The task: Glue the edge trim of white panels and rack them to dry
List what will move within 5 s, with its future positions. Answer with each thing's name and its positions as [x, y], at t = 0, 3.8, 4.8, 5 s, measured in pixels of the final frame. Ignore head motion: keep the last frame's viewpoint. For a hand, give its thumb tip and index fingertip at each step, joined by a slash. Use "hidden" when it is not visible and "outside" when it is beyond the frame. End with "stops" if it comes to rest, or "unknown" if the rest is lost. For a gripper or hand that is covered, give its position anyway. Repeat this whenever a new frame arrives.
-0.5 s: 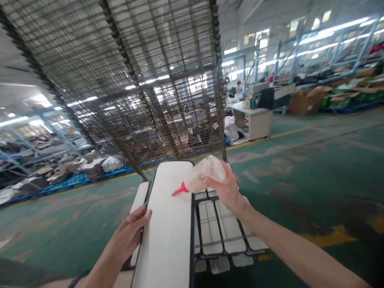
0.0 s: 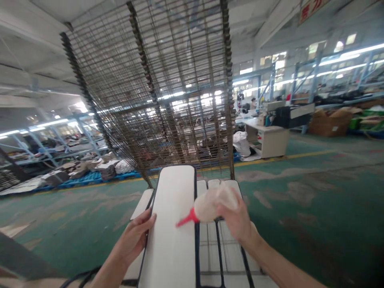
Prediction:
glue squeeze bottle with red nozzle: [211, 205] hidden outside outside
long white panel with dark trim: [172, 230] [144, 270] stops
left hand: [160, 216]/[161, 208] [188, 235]/[188, 231] outside unknown

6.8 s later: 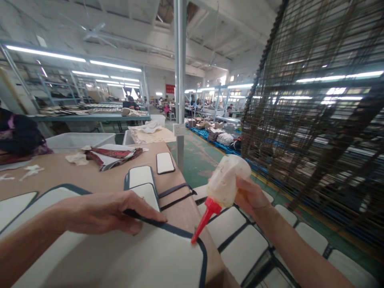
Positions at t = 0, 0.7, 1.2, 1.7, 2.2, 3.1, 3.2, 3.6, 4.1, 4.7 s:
glue squeeze bottle with red nozzle: [226, 183] [234, 188] [238, 189] [238, 195] [240, 197] [243, 200] [244, 199] [246, 191] [243, 185] [232, 188]
long white panel with dark trim: [108, 252] [98, 257] [108, 250] [107, 254] [102, 254] [115, 231] [121, 227] [144, 216] [157, 213] [156, 216]
left hand: [130, 228]/[148, 213] [122, 229]/[143, 212] [124, 216]/[141, 204] [129, 210]/[144, 200] [129, 207]/[145, 197] [133, 195]/[144, 186] [134, 193]/[146, 185] [144, 193]/[152, 182] [150, 196]/[153, 183] [153, 192]/[151, 180]
right hand: [237, 177]/[223, 168] [244, 184]/[233, 167] [249, 190]/[240, 168] [247, 196]/[243, 170] unknown

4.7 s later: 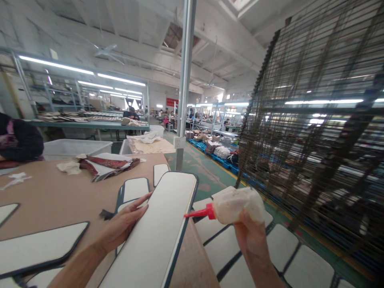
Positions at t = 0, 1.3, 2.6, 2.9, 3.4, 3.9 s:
glue squeeze bottle with red nozzle: [235, 206] [229, 233] [222, 199] [221, 198] [224, 199] [242, 209]
long white panel with dark trim: [154, 236] [144, 240] [140, 237] [141, 236] [149, 238] [159, 243]
left hand: [153, 208]/[151, 194] [145, 194]/[149, 184] [144, 192]/[144, 182] [145, 192]/[146, 181] [149, 194]/[151, 183] [158, 197]/[158, 186]
right hand: [243, 207]/[245, 195] [236, 235]/[231, 210] [229, 198]/[228, 180] [226, 196]/[225, 181] [230, 197]/[228, 187] [251, 209]/[245, 196]

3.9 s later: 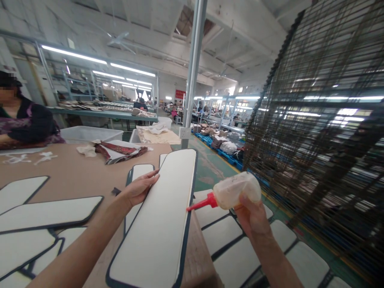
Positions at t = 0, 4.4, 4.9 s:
glue squeeze bottle with red nozzle: [235, 191] hidden [227, 179]
long white panel with dark trim: [160, 216] [152, 194] [127, 210]
left hand: [160, 178]/[162, 170] [159, 177]/[165, 175] [136, 191]/[150, 184]

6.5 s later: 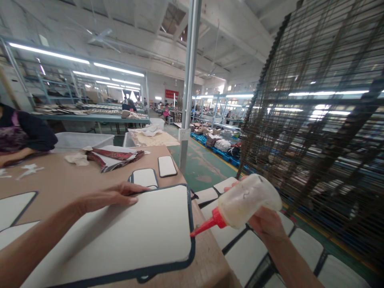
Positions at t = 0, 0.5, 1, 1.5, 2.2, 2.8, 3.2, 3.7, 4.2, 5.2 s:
glue squeeze bottle with red nozzle: [246, 202] [248, 206] [250, 205] [250, 205] [246, 195] [239, 191] [235, 191] [229, 192] [223, 196] [219, 207]
long white panel with dark trim: [117, 237] [112, 239] [114, 235] [124, 228] [142, 218] [150, 215] [152, 215] [150, 217] [148, 218] [145, 218]
left hand: [138, 199]/[152, 192] [136, 200]/[152, 193] [136, 198]/[150, 190] [137, 198]/[149, 189] [145, 195]/[153, 186] [146, 200]/[154, 190] [148, 200]/[156, 190] [149, 197]/[156, 188] [149, 193]/[154, 186] [153, 182]/[157, 180]
right hand: [252, 203]/[246, 178] [255, 209]/[249, 182] [258, 211]/[251, 179] [258, 209]/[256, 185] [252, 197]/[259, 180] [245, 193]/[253, 178] [240, 191]/[248, 179] [233, 193]/[237, 179] [227, 197]/[234, 178] [222, 208]/[227, 185]

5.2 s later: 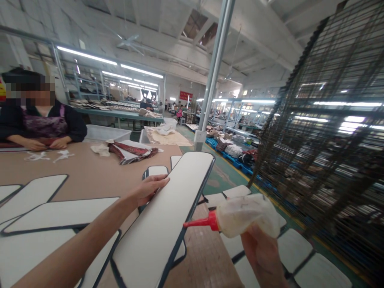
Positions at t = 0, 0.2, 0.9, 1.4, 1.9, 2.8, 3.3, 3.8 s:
glue squeeze bottle with red nozzle: [244, 216] [242, 219] [248, 214] [241, 194] [253, 186] [239, 201] [229, 218] [225, 234]
long white panel with dark trim: [166, 214] [166, 215] [165, 202] [165, 204] [165, 205] [163, 210] [163, 211] [163, 200]
left hand: [175, 181]/[176, 179] [175, 179]/[176, 178] [170, 174]/[168, 174] [171, 179]/[171, 176] [170, 182]/[170, 177] [170, 182]/[172, 177] [167, 177]/[168, 174] [163, 174]/[163, 171]
right hand: [249, 217]/[251, 194] [247, 222]/[250, 196] [253, 219]/[248, 199] [245, 195]/[251, 183] [258, 190]/[263, 180] [246, 202]/[247, 187] [234, 219]/[236, 200] [232, 231]/[225, 216]

